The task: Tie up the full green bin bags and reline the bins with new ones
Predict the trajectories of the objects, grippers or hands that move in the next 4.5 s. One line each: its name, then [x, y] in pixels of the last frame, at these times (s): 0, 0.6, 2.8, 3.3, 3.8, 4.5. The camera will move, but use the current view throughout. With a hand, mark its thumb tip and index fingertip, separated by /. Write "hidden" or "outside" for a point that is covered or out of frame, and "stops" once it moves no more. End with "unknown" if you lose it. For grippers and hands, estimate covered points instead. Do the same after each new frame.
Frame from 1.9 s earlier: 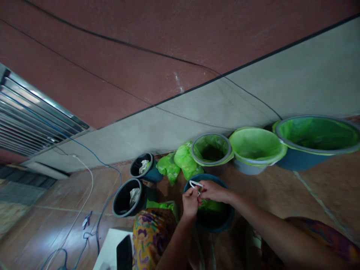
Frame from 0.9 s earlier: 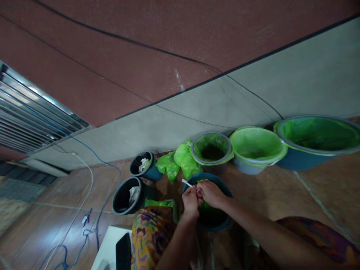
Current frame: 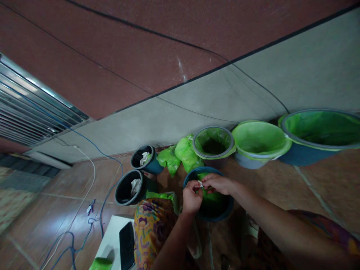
full green bin bag with white drawstring: [211, 200] [210, 197] [179, 167] [161, 157] [168, 153] [172, 153]
left hand: [202, 189]/[203, 186] [198, 188]/[199, 190] [173, 173]/[179, 172] [155, 159]/[159, 160] [170, 164]/[163, 163] [175, 160]/[173, 156]
right hand: [204, 188]/[202, 188] [209, 182]/[204, 184] [176, 156]/[179, 152] [165, 159]/[161, 159] [174, 157]/[174, 150] [175, 156]/[176, 152]

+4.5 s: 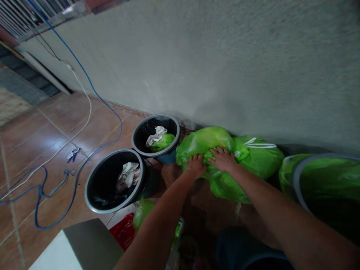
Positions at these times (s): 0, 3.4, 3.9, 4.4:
left hand: [207, 166]/[204, 154] [168, 232]/[169, 223] [173, 228]/[174, 223] unknown

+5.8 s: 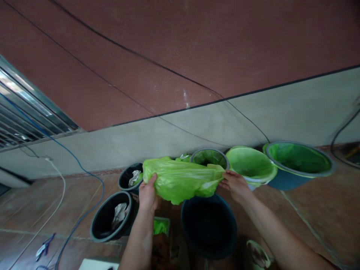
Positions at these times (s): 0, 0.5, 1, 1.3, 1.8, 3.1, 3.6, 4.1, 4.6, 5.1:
empty green bin liner: [183, 180] [192, 184] [188, 209] [209, 197] [218, 188] [224, 201] [248, 203] [228, 197] [227, 201] [241, 204]
left hand: [159, 173]/[157, 172] [147, 174]/[146, 178] [155, 174]/[149, 168] [171, 176]/[170, 171] [213, 203]/[211, 196] [182, 184]/[186, 180] [187, 188]/[192, 187] [176, 185]/[179, 184] [178, 182]/[182, 181] [190, 187]/[194, 184]

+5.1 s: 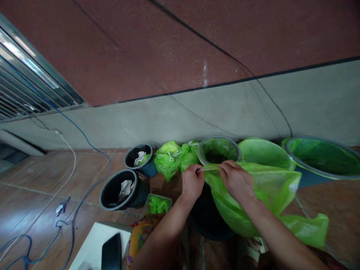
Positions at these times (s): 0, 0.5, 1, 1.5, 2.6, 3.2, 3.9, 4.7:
empty green bin liner: [256, 197] [229, 186] [216, 178] [228, 181] [238, 178] [222, 181] [236, 199] [248, 170]
left hand: [199, 173]/[204, 171] [190, 170]/[194, 168] [183, 162]/[186, 161] [201, 167]/[200, 166] [189, 167]/[193, 165] [186, 163]/[188, 161] [198, 177]/[202, 168] [183, 169]/[185, 160]
right hand: [221, 169]/[217, 167] [236, 161]/[233, 158] [233, 164]/[231, 163] [240, 159]/[239, 161] [208, 184]/[202, 185] [220, 171]/[226, 157] [225, 173]/[216, 166] [296, 160]/[316, 143]

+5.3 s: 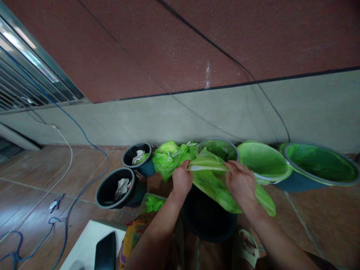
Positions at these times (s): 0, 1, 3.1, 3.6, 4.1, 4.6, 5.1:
empty green bin liner: [219, 182] [223, 171] [200, 215] [198, 210] [209, 209] [213, 214] [213, 212]
left hand: [187, 171]/[191, 161] [180, 159]/[183, 153] [201, 209]/[203, 208] [196, 196]/[197, 195] [199, 202]/[198, 195] [199, 183]/[200, 186] [191, 180]/[193, 183]
right hand: [229, 171]/[224, 165] [265, 162]/[259, 158] unknown

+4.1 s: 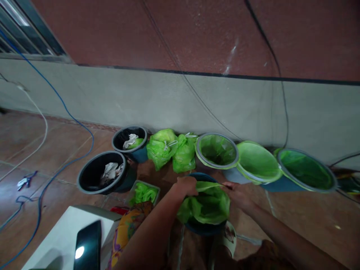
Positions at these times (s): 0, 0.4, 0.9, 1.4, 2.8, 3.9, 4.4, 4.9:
empty green bin liner: [206, 204] [208, 208] [209, 207] [211, 208] [210, 211] [209, 209] [209, 209] [210, 213]
left hand: [197, 197]/[195, 189] [198, 178]/[198, 180] [190, 173]/[190, 176] [193, 171]/[193, 174] [179, 171]/[180, 172] [182, 172]/[184, 173] [189, 174]/[189, 175] [189, 174]/[190, 175]

